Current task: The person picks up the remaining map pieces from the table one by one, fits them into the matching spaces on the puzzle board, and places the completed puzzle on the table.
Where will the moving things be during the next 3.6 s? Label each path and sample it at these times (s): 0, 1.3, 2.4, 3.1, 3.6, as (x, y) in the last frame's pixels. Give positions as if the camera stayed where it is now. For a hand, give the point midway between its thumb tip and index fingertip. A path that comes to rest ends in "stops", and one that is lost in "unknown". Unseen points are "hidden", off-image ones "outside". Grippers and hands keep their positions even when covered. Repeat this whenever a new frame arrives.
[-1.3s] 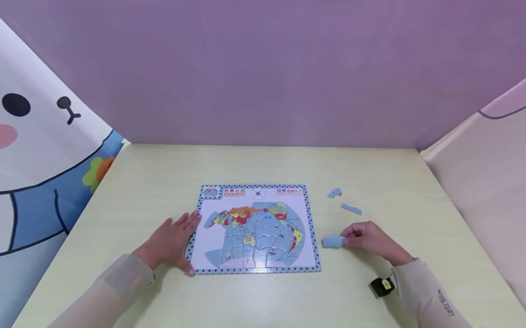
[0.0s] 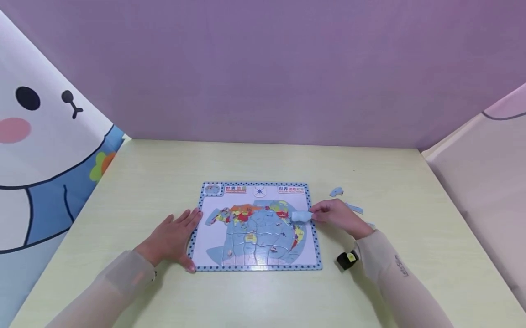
wide light blue ocean puzzle piece: (302, 217) (259, 200) (241, 197) stops
right hand: (309, 215) (266, 199) (247, 195) stops

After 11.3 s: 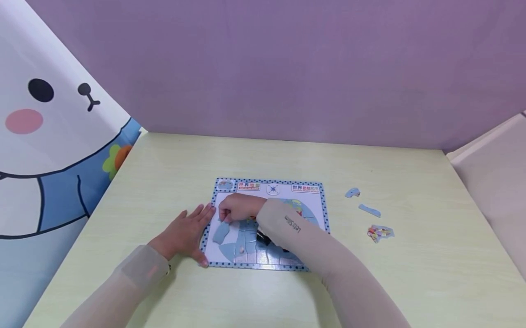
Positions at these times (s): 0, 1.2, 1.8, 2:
right hand: (222, 223) (212, 229) (215, 229) (217, 220)

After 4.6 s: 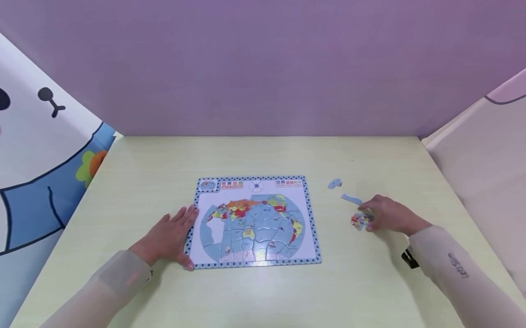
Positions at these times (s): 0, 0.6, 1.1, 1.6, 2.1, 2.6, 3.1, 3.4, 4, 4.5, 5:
colorful Africa puzzle piece: (362, 220) (361, 219) (361, 221) (351, 220) (343, 221) (332, 216) (315, 214) (303, 206) (280, 206) (257, 209) (237, 215)
right hand: (362, 220) (363, 222) (362, 224) (355, 222) (346, 224) (334, 217) (318, 215) (306, 207) (283, 206) (259, 209) (238, 215)

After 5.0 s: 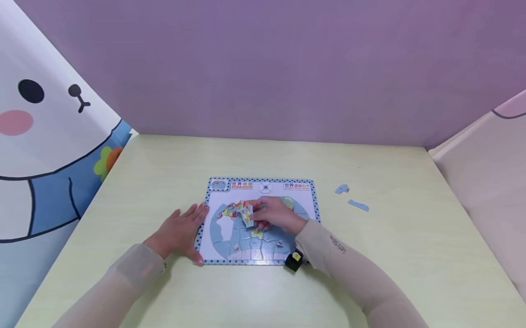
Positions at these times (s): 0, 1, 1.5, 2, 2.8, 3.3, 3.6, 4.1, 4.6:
colorful Africa puzzle piece: (246, 214) (225, 224) stops
right hand: (246, 215) (223, 228) (228, 230) (220, 226) (247, 202) (330, 180) (341, 187) (342, 191) (345, 193)

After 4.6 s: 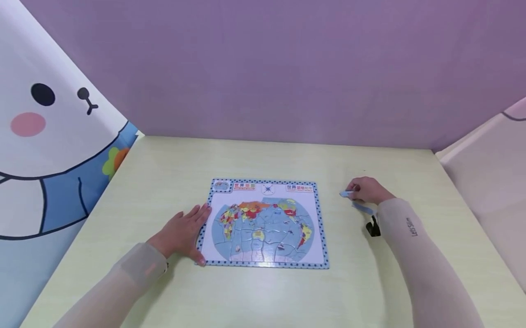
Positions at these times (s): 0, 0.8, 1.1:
small notched blue puzzle piece: (347, 193) (309, 183) (277, 187)
right hand: (347, 196) (309, 183) (281, 185)

